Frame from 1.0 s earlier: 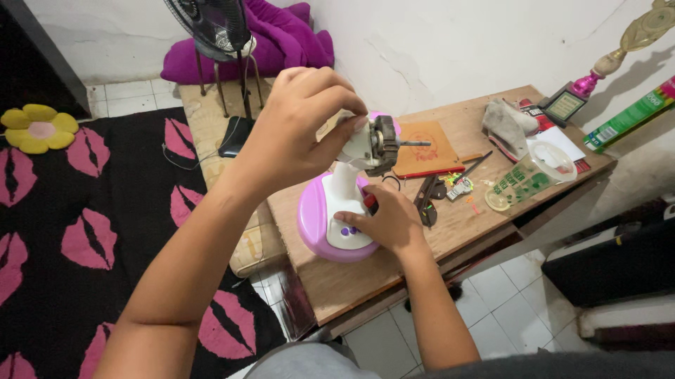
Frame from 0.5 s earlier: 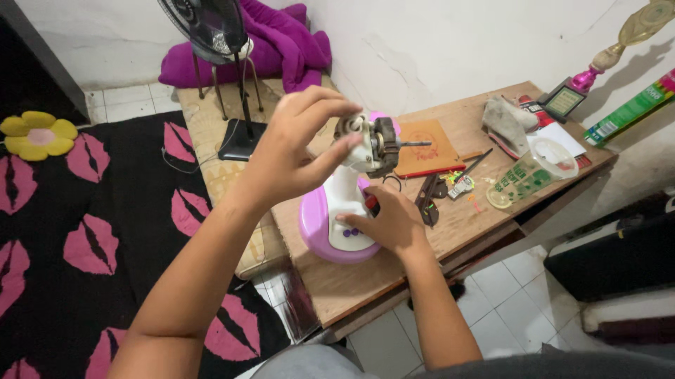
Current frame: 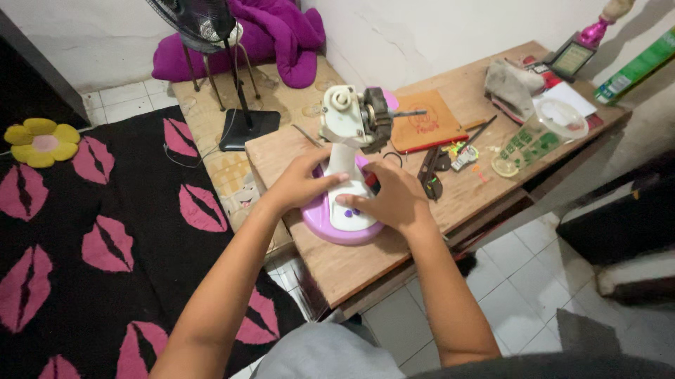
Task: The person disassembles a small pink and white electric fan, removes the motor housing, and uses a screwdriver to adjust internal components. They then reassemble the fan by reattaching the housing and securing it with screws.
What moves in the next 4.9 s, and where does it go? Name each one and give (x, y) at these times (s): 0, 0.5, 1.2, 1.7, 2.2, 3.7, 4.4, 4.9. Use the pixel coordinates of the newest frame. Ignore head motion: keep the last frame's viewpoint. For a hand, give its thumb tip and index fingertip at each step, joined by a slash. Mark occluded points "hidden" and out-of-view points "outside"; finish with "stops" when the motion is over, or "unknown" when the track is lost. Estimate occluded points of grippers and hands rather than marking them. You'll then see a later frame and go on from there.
small pink and white electric fan: (344, 166) (334, 159) (333, 163) (334, 162) (334, 157) (324, 156) (304, 155) (366, 139)
red and black screwdriver: (372, 181) (433, 149) (457, 132) (394, 145) (407, 95) (469, 61) (458, 8) (450, 3)
left hand: (345, 181)/(346, 153) (343, 176)/(324, 161) (343, 157)/(339, 127) (344, 156)/(330, 137) (345, 156)/(328, 139) (341, 156)/(330, 140) (241, 134)/(230, 117) (285, 25)/(260, 32)
right hand: (340, 203)/(363, 166) (405, 144)/(417, 147) (414, 124)/(429, 111) (368, 129)/(371, 113) (370, 129)/(368, 74) (460, 40)/(463, 16) outside outside

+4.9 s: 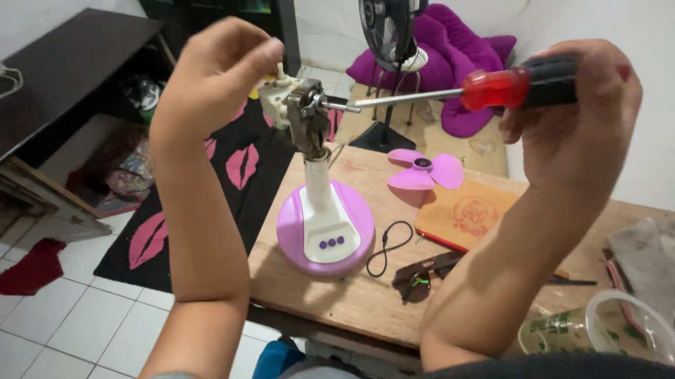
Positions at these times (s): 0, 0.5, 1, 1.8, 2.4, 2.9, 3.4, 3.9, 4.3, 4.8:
red and black screwdriver: (498, 89) (457, 91) (418, 148) (410, 151) (415, 134) (412, 150) (425, 140) (440, 110) (433, 107) (433, 108)
left hand: (271, 42)/(269, 44) (288, 84)/(290, 73) (285, 127)/(292, 83) (288, 128)/(292, 84) (293, 127)/(293, 88) (295, 124)/(292, 93) (279, 122)/(288, 82) (287, 124)/(279, 97) (286, 126)/(279, 96) (281, 125)/(279, 98)
right hand: (604, 71)/(556, 84) (496, 118)/(486, 74) (427, 164)/(423, 139) (420, 144)/(425, 145) (420, 155)/(432, 118) (403, 167)/(432, 142) (450, 159)/(447, 111) (491, 77)/(485, 83) (475, 89)/(474, 71) (463, 119)/(478, 70)

